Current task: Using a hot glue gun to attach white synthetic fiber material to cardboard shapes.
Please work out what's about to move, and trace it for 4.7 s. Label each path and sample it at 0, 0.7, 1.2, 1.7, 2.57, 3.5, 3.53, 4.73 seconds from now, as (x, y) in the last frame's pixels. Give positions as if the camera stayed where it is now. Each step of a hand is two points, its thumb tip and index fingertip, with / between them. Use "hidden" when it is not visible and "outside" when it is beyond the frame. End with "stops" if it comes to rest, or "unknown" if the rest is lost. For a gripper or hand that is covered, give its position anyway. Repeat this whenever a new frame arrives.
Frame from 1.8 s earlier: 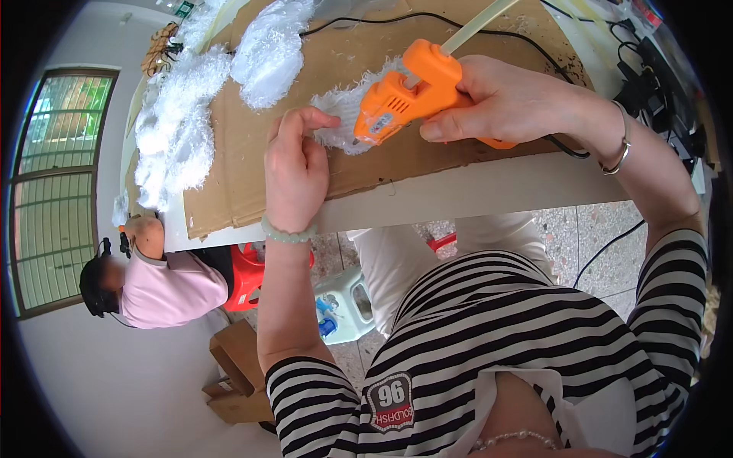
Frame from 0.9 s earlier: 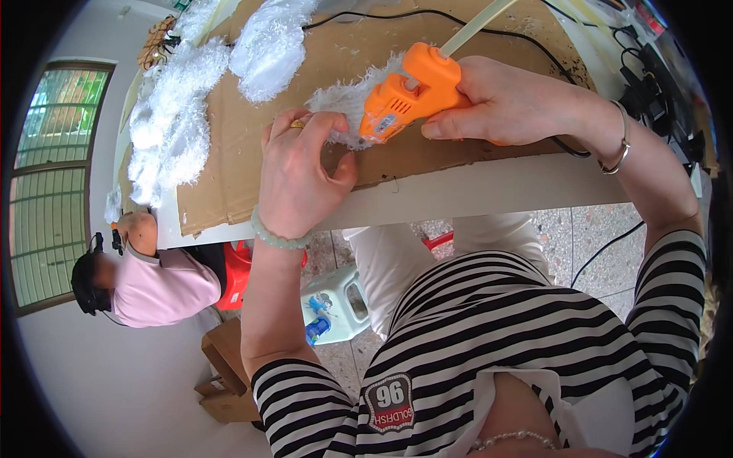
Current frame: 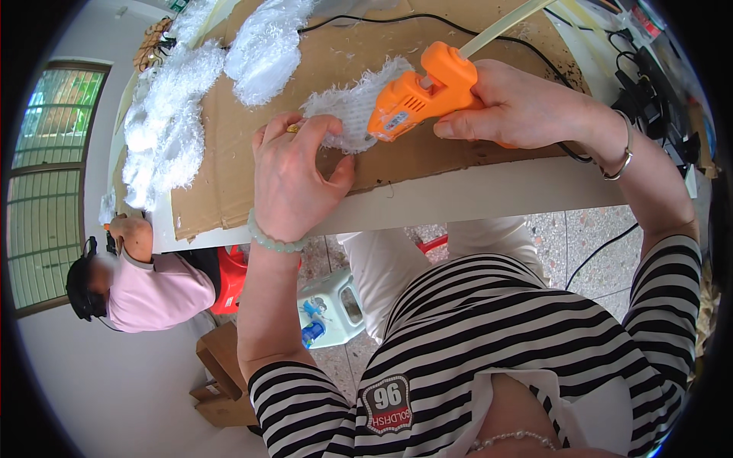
orange hot glue gun: (427, 93) (444, 77) (439, 49) (411, 4) (402, 22) (398, 23) stops
left hand: (340, 157)/(337, 129) (359, 155)/(343, 130) (360, 152)/(343, 129) (362, 150)/(352, 124) (330, 131)/(333, 117) (334, 139)/(333, 133) (333, 138)/(332, 132) (323, 144)/(319, 135)
right hand: (448, 131)/(451, 118) (455, 114)/(451, 95) (444, 95)/(449, 86) (392, 12)/(383, 36) (382, 35)/(370, 46) (381, 39)/(371, 49) stops

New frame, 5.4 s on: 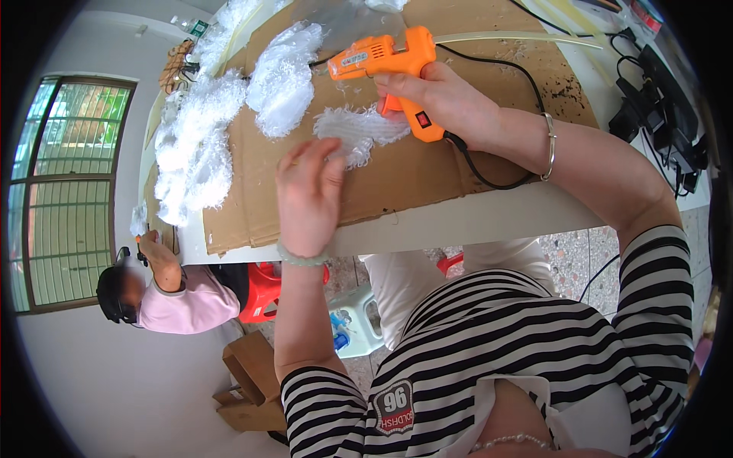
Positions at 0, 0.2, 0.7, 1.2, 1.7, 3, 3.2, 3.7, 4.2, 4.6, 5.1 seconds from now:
orange hot glue gun: (393, 58) (394, 56) (421, 3) (478, 88) (470, 84) (450, 103) (440, 105) (433, 101) (499, 65) (508, 20) (476, 80)
left hand: (334, 155)/(330, 145) (317, 132)/(314, 122) (347, 116)/(346, 102) (375, 115)/(380, 100) (370, 123)/(382, 108) (360, 107)/(382, 109) (358, 104)/(383, 108) (358, 103)/(380, 106) (357, 108)/(379, 107) (357, 105)/(358, 88) (372, 104)/(373, 82)
right hand: (380, 78)/(374, 86) (381, 74)/(373, 82) (402, 11)/(382, 17) (481, 124)/(485, 108) (472, 122)/(481, 108) (461, 140)/(459, 111) (452, 143)/(452, 113) (443, 137)/(446, 111) (500, 100)/(502, 101) (507, 28)/(491, 61) (477, 114)/(474, 104)

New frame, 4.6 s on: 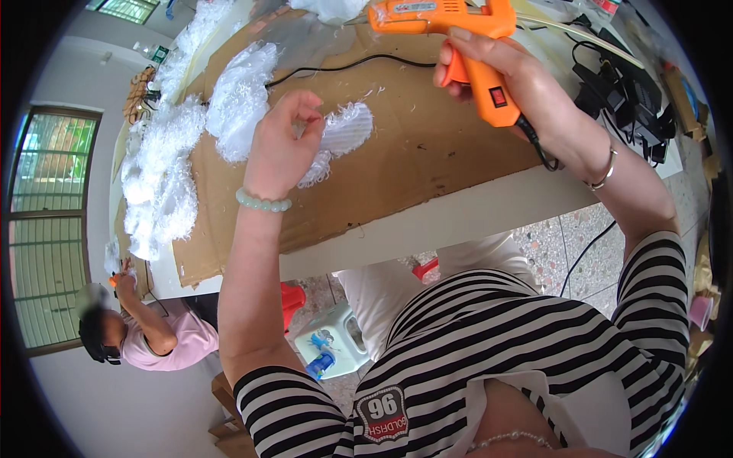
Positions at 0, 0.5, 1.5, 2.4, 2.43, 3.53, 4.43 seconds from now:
orange hot glue gun: (458, 21) (430, 85) (441, 73) (530, 37) (531, 37) (541, 38) (528, 46)
left hand: (314, 122)/(314, 105) (329, 120)/(329, 98) (334, 120)/(341, 101) (355, 112)/(351, 110) (352, 112)/(349, 111) (352, 133)/(347, 118) (327, 132)/(342, 125)
right hand: (458, 28)/(443, 64) (434, 119)/(430, 109) (443, 112)/(450, 107) (512, 5)/(498, 13) (514, 4)/(501, 13) outside/(514, 4) (504, 11)/(493, 20)

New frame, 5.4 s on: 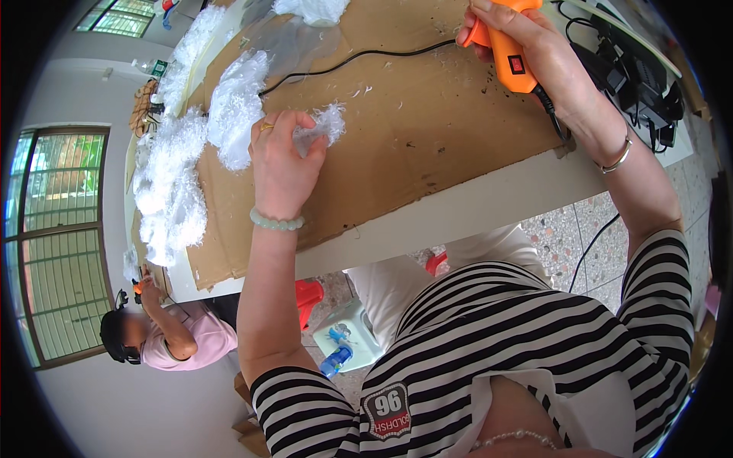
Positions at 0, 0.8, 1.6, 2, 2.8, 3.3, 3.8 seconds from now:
orange hot glue gun: (507, 34) (506, 29) (505, 29) (503, 28) (496, 20) stops
white fluffy wing-shaped piece: (320, 129) (313, 133) (319, 130) (310, 138) (319, 129) (312, 142) (305, 135)
left hand: (314, 139)/(309, 126) (319, 157)/(308, 139) (307, 144)/(305, 144) (296, 132)/(292, 130) (309, 127)/(298, 123) (311, 124)/(303, 112) (309, 139)/(304, 113)
right hand: outside/(465, 9) (477, 2)/(464, 10) (475, 3)/(465, 16) (474, 3)/(465, 18) (472, 14)/(456, 23) stops

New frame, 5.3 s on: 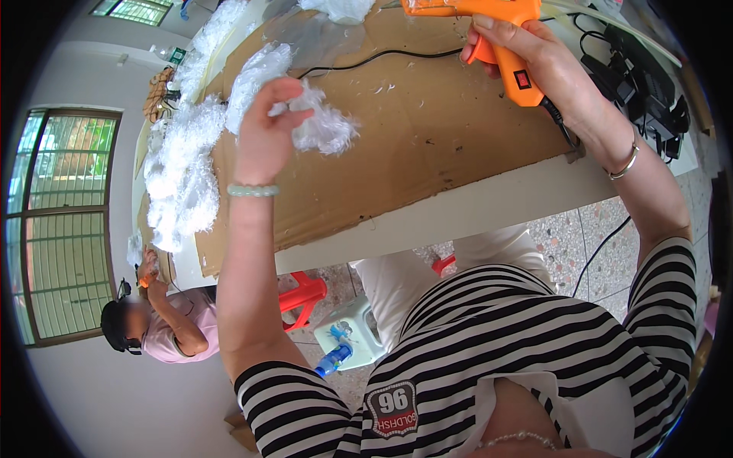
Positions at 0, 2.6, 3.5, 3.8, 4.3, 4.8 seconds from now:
orange hot glue gun: (498, 21) hidden outside outside outside outside
white fluffy wing-shaped piece: (320, 123) (325, 131) (304, 115) (177, 150) (169, 188) (169, 188)
left hand: (285, 119)/(294, 88) (300, 120)/(302, 112) (278, 104)/(271, 96) (161, 172)/(154, 170) (158, 217)/(148, 219) (242, 130)/(231, 112)

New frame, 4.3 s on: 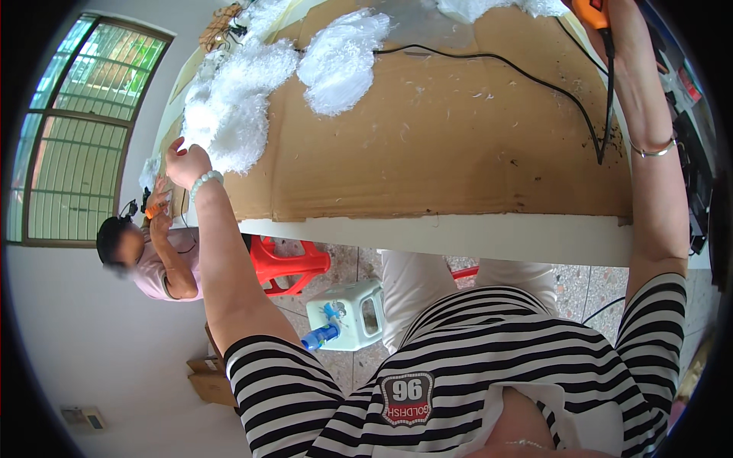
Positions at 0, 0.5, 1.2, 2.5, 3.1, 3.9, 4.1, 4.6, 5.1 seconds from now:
orange hot glue gun: (591, 11) (572, 19) (499, 3) (414, 47) (350, 60) (332, 75) (348, 78) (346, 90) (346, 86)
left hand: (192, 143)/(182, 141) (323, 80)/(318, 59) (322, 102)/(321, 88) (425, 115)/(426, 89) (387, 104)/(383, 71) (386, 119)/(362, 80) (384, 122)/(374, 84) (380, 133)/(383, 101) (384, 139)/(394, 107)

